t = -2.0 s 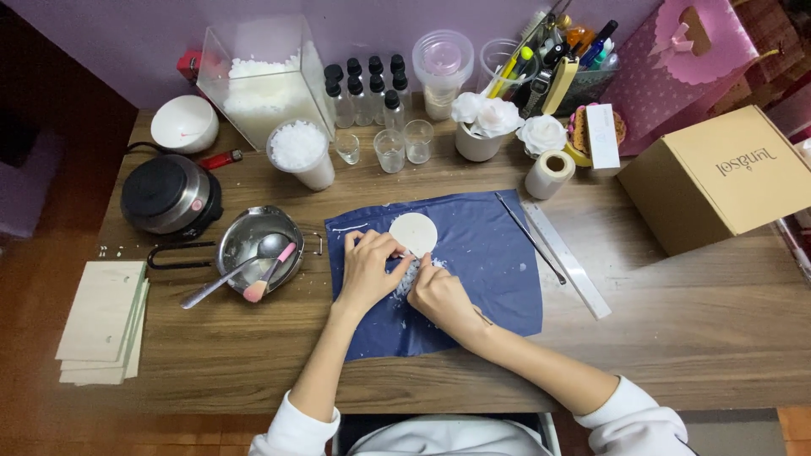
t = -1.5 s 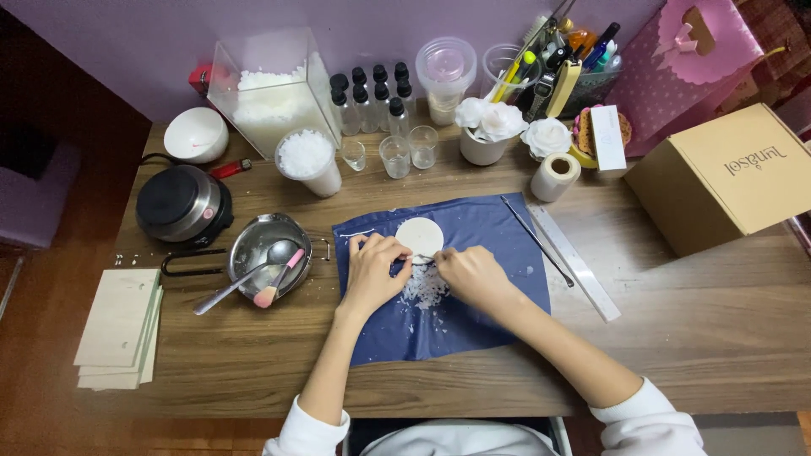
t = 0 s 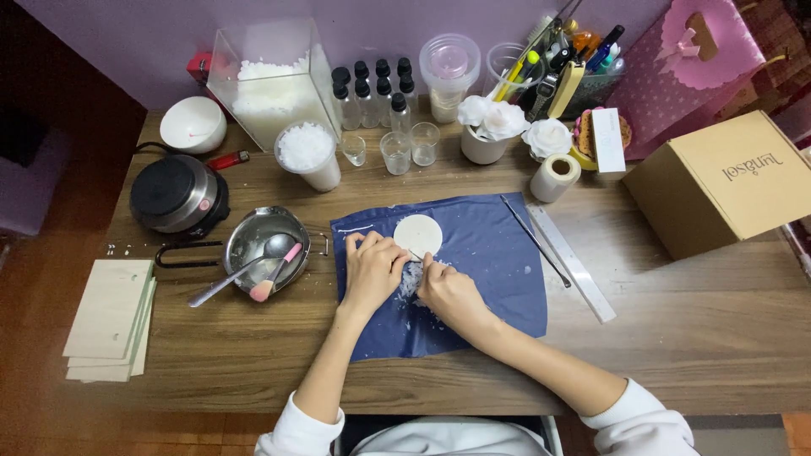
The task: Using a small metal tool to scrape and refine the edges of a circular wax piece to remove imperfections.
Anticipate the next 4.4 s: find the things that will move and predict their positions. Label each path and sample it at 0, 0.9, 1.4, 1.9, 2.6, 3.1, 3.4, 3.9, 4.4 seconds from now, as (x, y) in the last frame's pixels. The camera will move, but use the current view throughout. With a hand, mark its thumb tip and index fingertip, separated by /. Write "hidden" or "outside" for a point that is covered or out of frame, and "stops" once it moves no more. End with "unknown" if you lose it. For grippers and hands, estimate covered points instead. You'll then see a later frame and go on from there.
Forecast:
small metal scraping tool: (418, 258) (419, 256) (417, 255) (418, 255) (417, 255) (423, 252) (424, 251) (429, 244) (424, 250)
right hand: (439, 272)/(428, 258) (453, 278)/(428, 256) (448, 277)/(424, 256) (446, 273)/(424, 253) (442, 271)/(423, 254) (462, 260)/(433, 249) (460, 259)/(433, 248) (464, 253)/(437, 243) (462, 264)/(436, 246)

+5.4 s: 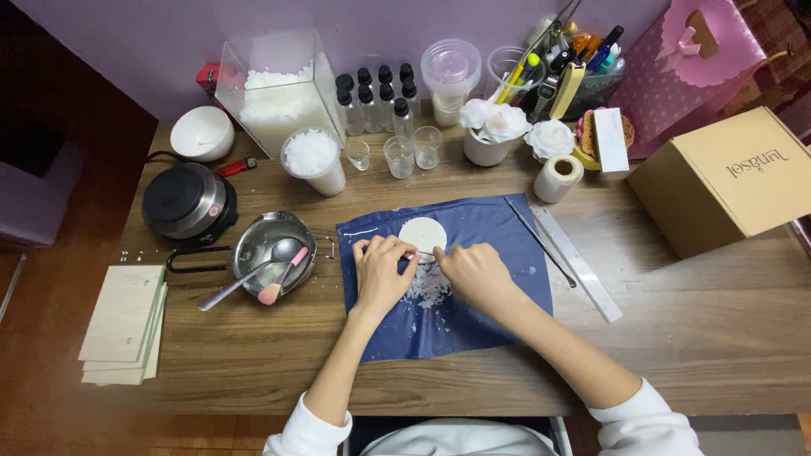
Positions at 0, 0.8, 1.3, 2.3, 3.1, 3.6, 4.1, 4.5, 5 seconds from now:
right hand: (463, 267)/(440, 252) (459, 270)/(441, 254) (457, 270)/(443, 256) (449, 264)/(440, 254) (469, 262)/(449, 247) (453, 282)/(441, 256) (447, 277)/(437, 261) (447, 276)/(438, 260) (455, 269)/(444, 260)

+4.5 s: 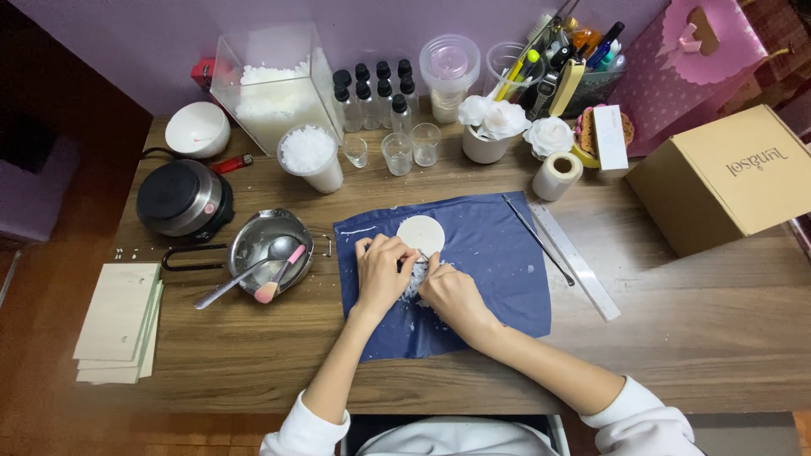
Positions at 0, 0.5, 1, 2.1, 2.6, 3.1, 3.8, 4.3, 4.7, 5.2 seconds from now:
right hand: (445, 274)/(435, 258) (453, 267)/(442, 258) (456, 278)/(439, 255) (448, 276)/(441, 269) (444, 277)/(435, 262) (456, 272)/(440, 255) (458, 276)/(439, 254) (458, 278)/(439, 255) (461, 277)/(439, 252) (463, 268)/(440, 248)

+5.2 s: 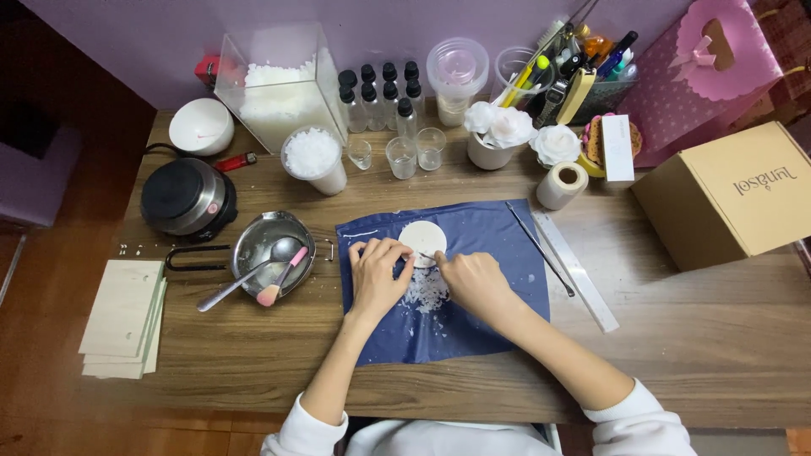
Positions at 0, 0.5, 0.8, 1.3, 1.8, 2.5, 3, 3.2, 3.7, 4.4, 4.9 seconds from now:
small metal scraping tool: (428, 257) (432, 266) (437, 253) (435, 254) (427, 258) (433, 251) (434, 257) (439, 274) (435, 261) stops
left hand: (410, 259)/(411, 256) (406, 256)/(410, 251) (408, 258)/(413, 252) (415, 262)/(415, 256) (413, 261)/(414, 255) (406, 250)/(409, 252) (402, 267)/(396, 278) (400, 271)/(398, 275) (422, 265)/(424, 261) (415, 266)/(418, 257) (417, 262)/(414, 257)
right hand: (464, 276)/(441, 255) (463, 270)/(443, 266) (468, 260)/(449, 258) (465, 268)/(457, 260) (460, 275)/(437, 259) (469, 267)/(445, 253) (468, 265)/(447, 257) (471, 278)/(463, 281) (465, 276)/(446, 260) (470, 271)/(465, 270) (469, 271)/(450, 261)

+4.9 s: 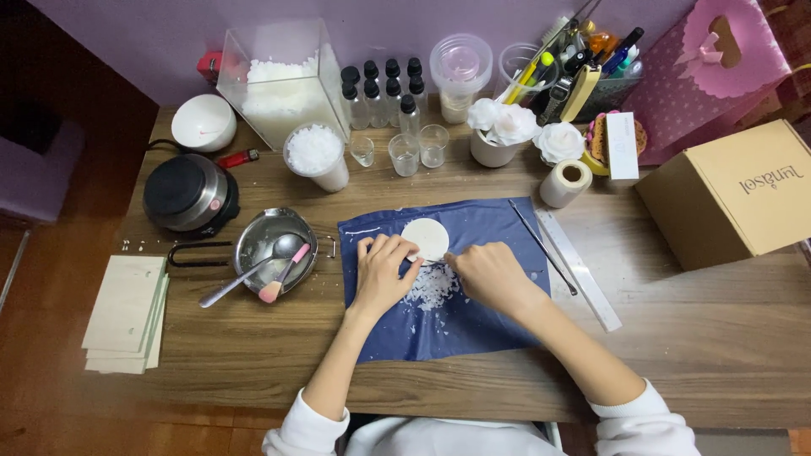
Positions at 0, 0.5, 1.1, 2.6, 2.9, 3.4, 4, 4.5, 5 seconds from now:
right hand: (471, 269)/(453, 259) (471, 268)/(448, 255) (456, 277)/(440, 258) (467, 265)/(451, 256) (464, 271)/(444, 252) (451, 277)/(436, 261) (442, 277)/(430, 260) (428, 291)/(434, 261) (440, 268)/(440, 261)

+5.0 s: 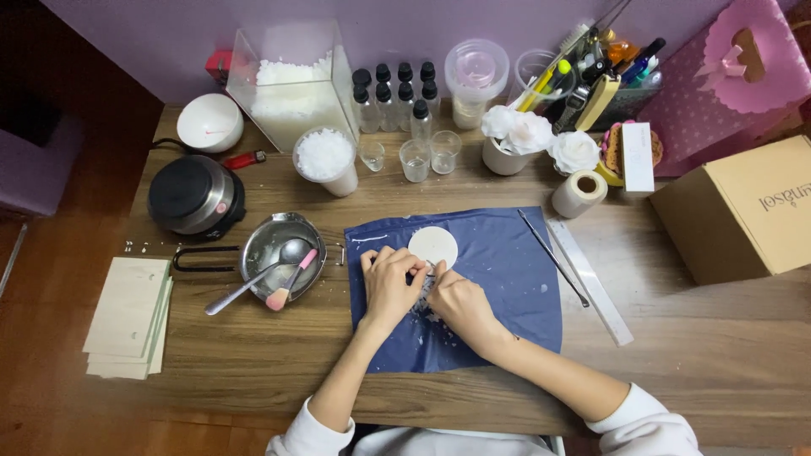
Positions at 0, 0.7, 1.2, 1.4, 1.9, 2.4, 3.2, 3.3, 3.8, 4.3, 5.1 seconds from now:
right hand: (448, 276)/(448, 268) (472, 279)/(449, 261) (462, 285)/(448, 267) (459, 285)/(451, 275) (458, 282)/(446, 268) (469, 286)/(449, 264) (461, 281)/(448, 268) (460, 285)/(447, 272) (457, 285)/(446, 272) (452, 285)/(441, 270) (470, 283)/(447, 263)

